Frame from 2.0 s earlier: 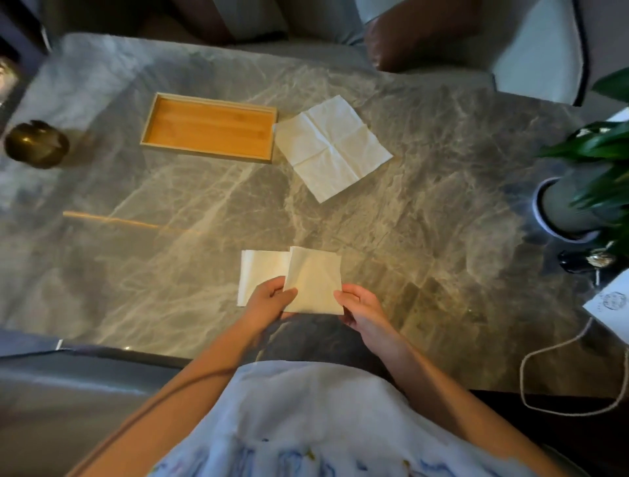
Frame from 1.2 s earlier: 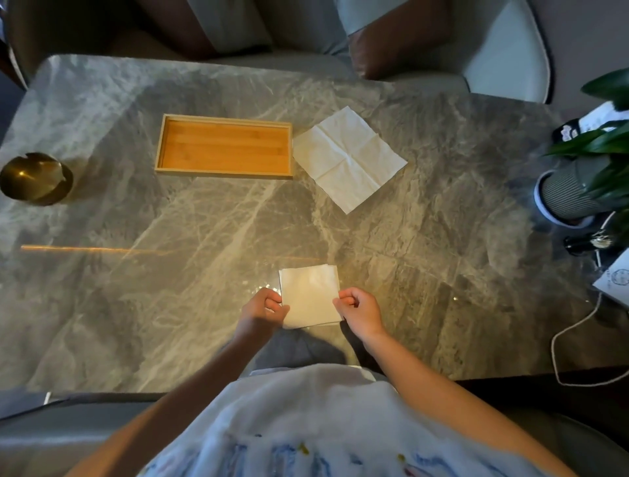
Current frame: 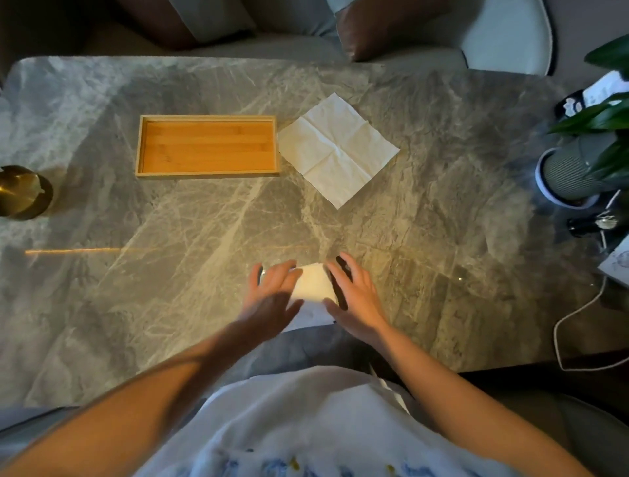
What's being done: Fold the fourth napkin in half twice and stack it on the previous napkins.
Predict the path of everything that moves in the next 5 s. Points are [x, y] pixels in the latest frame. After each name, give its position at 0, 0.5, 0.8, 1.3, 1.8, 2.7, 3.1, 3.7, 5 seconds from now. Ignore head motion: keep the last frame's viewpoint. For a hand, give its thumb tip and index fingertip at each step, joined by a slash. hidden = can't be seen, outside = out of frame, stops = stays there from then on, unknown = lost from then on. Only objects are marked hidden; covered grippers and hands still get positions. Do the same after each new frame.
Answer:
white paper napkin: [337, 149] [337, 149] [369, 204] [403, 277] [410, 278] [416, 283] [416, 288] [421, 290] [414, 288]
left hand: [299, 302]/[299, 270] [345, 232]/[349, 196] [354, 273]/[369, 247] [359, 320]/[371, 293] [383, 328]/[382, 309] [378, 304]/[375, 299] [377, 307]/[374, 299] [386, 318]/[373, 287] [397, 312]/[417, 283]
right hand: [319, 296]/[327, 261] [385, 314]/[391, 285] [399, 315]/[404, 285] [431, 334]/[424, 317] [459, 298]/[457, 300] [468, 289]/[471, 269] [470, 294]/[475, 267] [470, 297]/[478, 272] [447, 341]/[433, 320]

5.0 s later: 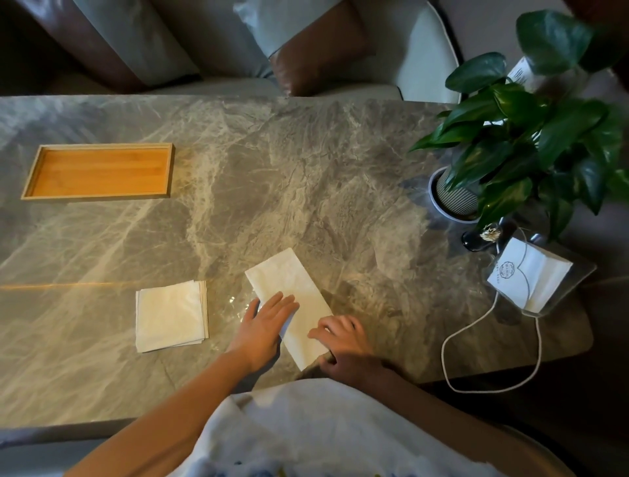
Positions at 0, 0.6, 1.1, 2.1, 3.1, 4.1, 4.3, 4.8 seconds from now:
white paper napkin: [293, 305] [301, 294] [306, 302] [300, 306] [299, 306] [301, 305] [289, 307] [203, 312]
left hand: [272, 330]/[295, 299] [276, 318]/[289, 311] [276, 318]/[278, 325] [274, 326]/[271, 309] [284, 318]/[274, 283] [278, 316]/[284, 312] [265, 318]/[271, 312] [171, 327]/[178, 318]
right hand: [322, 360]/[312, 338] [304, 322]/[313, 303] [328, 320]/[332, 325] [323, 317]/[327, 311] [322, 319]/[319, 282] [328, 318]/[320, 284] [320, 314]/[323, 293] [232, 318]/[237, 300]

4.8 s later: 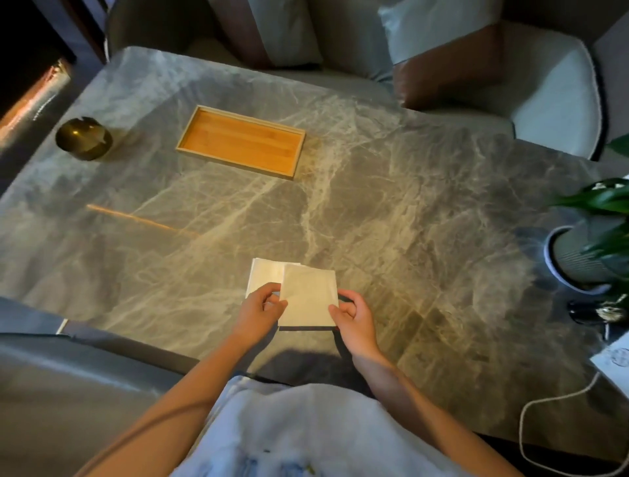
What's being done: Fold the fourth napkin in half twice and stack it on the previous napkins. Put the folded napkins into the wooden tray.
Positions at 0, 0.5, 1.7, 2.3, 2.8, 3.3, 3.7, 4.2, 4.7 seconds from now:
white paper napkin: [309, 297] [282, 285] [279, 288] [279, 288] [282, 289] [270, 284] [255, 240] [266, 180] [269, 143]
stack of folded white napkins: [267, 279] [267, 279] [267, 279] [267, 279] [280, 290] [268, 284] [253, 240] [264, 179] [268, 142]
left hand: [282, 301]/[288, 295] [259, 292]/[259, 274] [258, 297]/[252, 259] [256, 308]/[248, 273] [277, 297]/[274, 288] [248, 284]/[257, 274] [235, 235]/[246, 222] [234, 186]/[233, 172] [245, 157]/[245, 146]
right hand: [331, 310]/[337, 295] [299, 301]/[299, 288] [293, 303]/[292, 275] [294, 311]/[298, 271] [294, 310]/[298, 271] [291, 278]/[305, 264] [281, 241]/[271, 255] [288, 191]/[285, 189] [292, 148]/[292, 146]

